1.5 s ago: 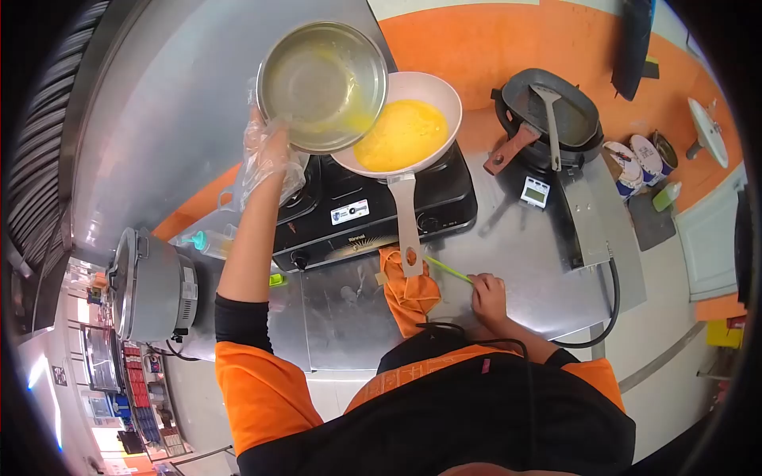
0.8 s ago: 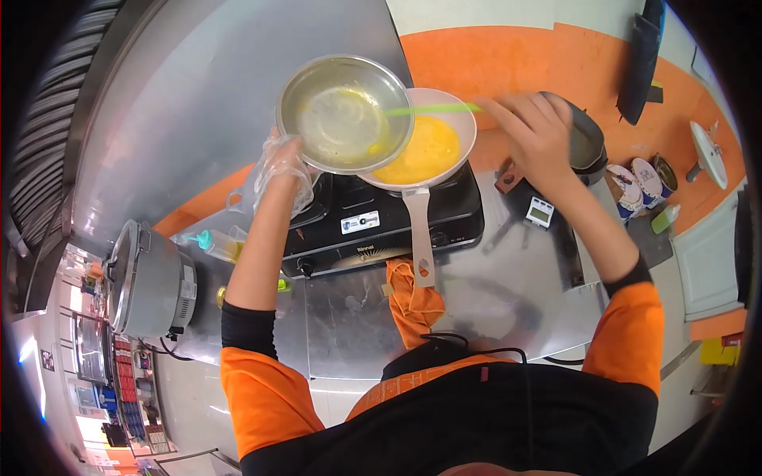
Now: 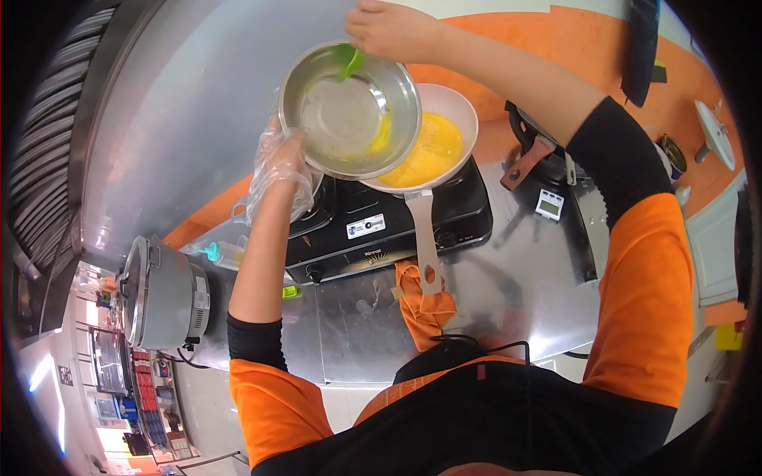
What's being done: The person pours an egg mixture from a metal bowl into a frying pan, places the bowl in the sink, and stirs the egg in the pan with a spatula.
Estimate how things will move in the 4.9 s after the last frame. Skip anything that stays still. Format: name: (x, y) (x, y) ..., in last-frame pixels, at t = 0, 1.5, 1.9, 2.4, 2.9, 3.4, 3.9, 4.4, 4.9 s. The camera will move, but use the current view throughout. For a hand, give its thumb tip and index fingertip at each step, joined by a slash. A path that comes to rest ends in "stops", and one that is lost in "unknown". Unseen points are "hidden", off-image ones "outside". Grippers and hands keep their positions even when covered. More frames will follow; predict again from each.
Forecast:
metal mixing bowl: (350, 111) (343, 73) (339, 75) (301, 88) (278, 138) (339, 374) outside hidden hidden
green silicone spatula: (355, 59) (378, 77) (392, 82) (464, 124) (486, 147) (520, 357) (587, 454) hidden hidden
left hand: (304, 132)/(285, 106) (298, 103)/(273, 72) (300, 108)/(274, 84) (272, 124)/(249, 102) (268, 171)/(279, 166) (317, 396)/(306, 369) (519, 467)/(533, 431) (664, 460)/(677, 436) unknown
right hand: (374, 47)/(371, 46) (414, 61)/(396, 54) (426, 73)/(409, 63) (484, 114)/(478, 109) (516, 163)/(511, 155) (518, 387)/(516, 379) (572, 473)/(572, 465) outside outside

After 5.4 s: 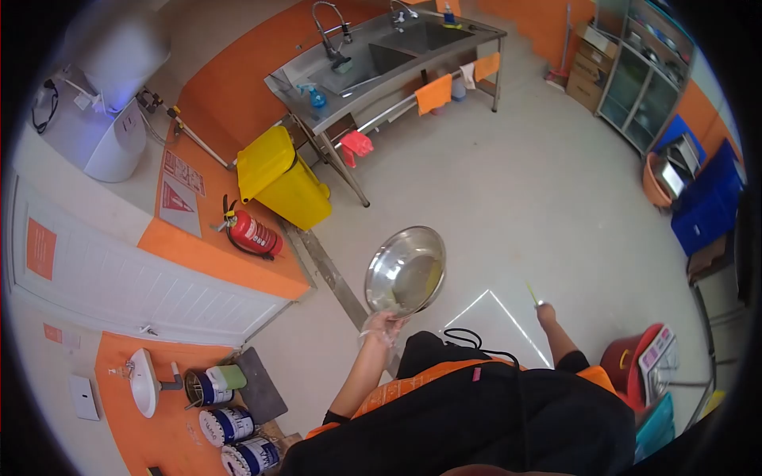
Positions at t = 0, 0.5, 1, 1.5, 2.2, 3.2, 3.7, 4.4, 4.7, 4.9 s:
metal mixing bowl: (405, 271) (358, 91) (352, 74) (359, 88) (365, 62) hidden hidden hidden hidden hidden
green silicone spatula: (535, 296) (502, 205) (509, 124) (511, 105) hidden (373, 328) hidden hidden hidden hidden
left hand: (392, 312)/(397, 309) (351, 117)/(345, 118) (356, 85)/(347, 88) (364, 99)/(362, 101) (385, 97)/(378, 98) (524, 278)/(522, 287) (561, 351)/(564, 353) outside outside outside
right hand: (534, 308)/(537, 312) (509, 212)/(511, 215) (513, 130)/(516, 134) (511, 107)/(514, 112) (446, 80)/(448, 81) (391, 321)/(391, 325) unknown

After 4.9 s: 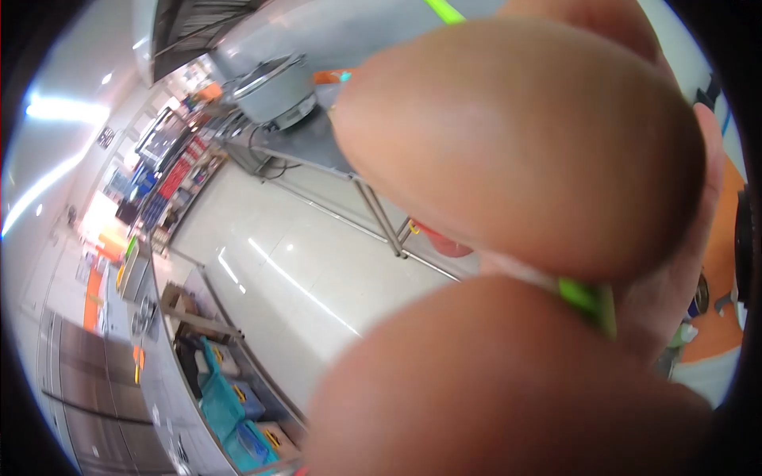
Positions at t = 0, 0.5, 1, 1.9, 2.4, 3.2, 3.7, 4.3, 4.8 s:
green silicone spatula: (455, 18) (539, 4) (556, 95) (524, 97) (506, 71) (513, 62) (494, 78) (492, 78) (487, 80)
left hand: (366, 405)/(357, 398) (412, 252)/(413, 253) (462, 182)/(456, 186) (432, 147)/(430, 147) stops
right hand: (699, 122)/(629, 108) (589, 12)/(549, 2) (552, 96)/(547, 95) (507, 111)/(525, 103) (509, 83)/(512, 75) (519, 58)/(519, 59) (502, 70)/(503, 72) (502, 73)/(502, 75) (498, 76)/(497, 80)

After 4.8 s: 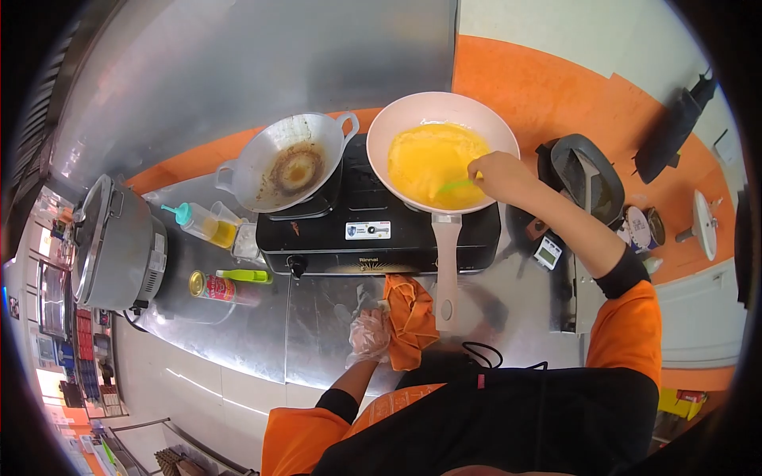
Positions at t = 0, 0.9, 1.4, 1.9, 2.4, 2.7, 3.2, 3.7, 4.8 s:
green silicone spatula: (462, 184) (451, 153) (485, 155) (482, 166) (480, 121) (499, 130) (460, 127) (494, 135) (442, 182)
right hand: (485, 176)/(481, 178) (462, 163)/(461, 159) (499, 166)/(496, 162) (497, 166)/(495, 162) (501, 116)/(494, 115) (513, 116)/(508, 116) (475, 119)/(475, 119) (508, 113)/(508, 118) (463, 169)/(465, 169)

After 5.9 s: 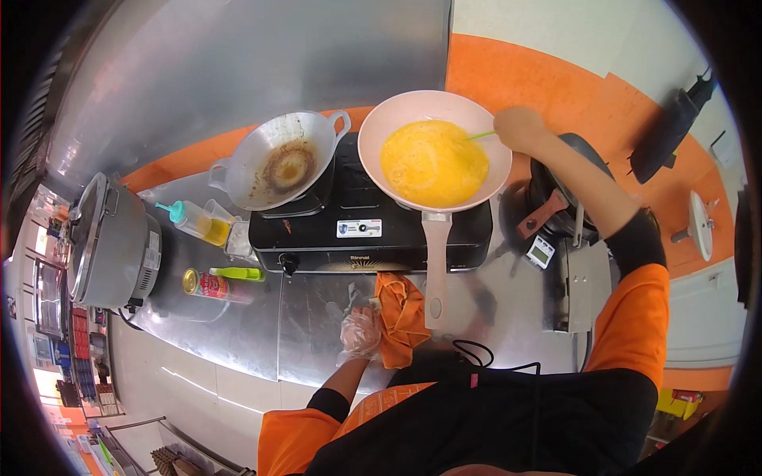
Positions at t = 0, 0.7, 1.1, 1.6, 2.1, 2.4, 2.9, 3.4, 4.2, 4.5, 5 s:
green silicone spatula: (481, 136) (399, 160) (433, 153) (434, 182) (415, 120) (462, 115) (473, 130) (455, 105) (418, 102) (405, 147) (483, 122)
right hand: (506, 131)/(507, 132) (411, 156)/(411, 150) (452, 153)/(452, 151) (459, 173)/(460, 174) (430, 123)/(432, 125) (482, 115)/(483, 116) (487, 128)/(487, 130) (473, 99)/(472, 100) (447, 91)/(434, 94) (433, 124)/(421, 130) (494, 102)/(495, 105)

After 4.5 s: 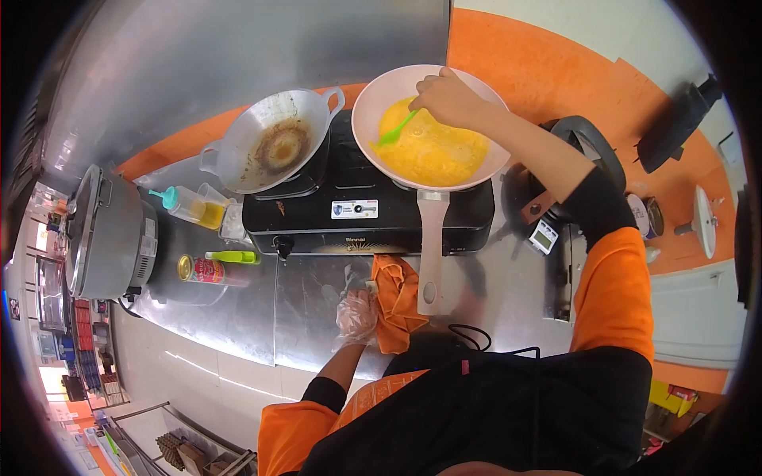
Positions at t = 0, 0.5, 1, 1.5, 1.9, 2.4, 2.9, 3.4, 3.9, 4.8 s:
green silicone spatula: (402, 125) (486, 100) (498, 122) (493, 126) (485, 150) (468, 160) (400, 114) (466, 135) (416, 130) (423, 121)
right hand: (432, 101)/(419, 107) (498, 79)/(499, 83) (510, 97)/(509, 98) (509, 98)/(506, 97) (502, 125)/(504, 116) (492, 144)/(494, 141) (420, 119)/(421, 119) (486, 134)/(486, 133) (436, 132)/(437, 132) (440, 126)/(442, 128)

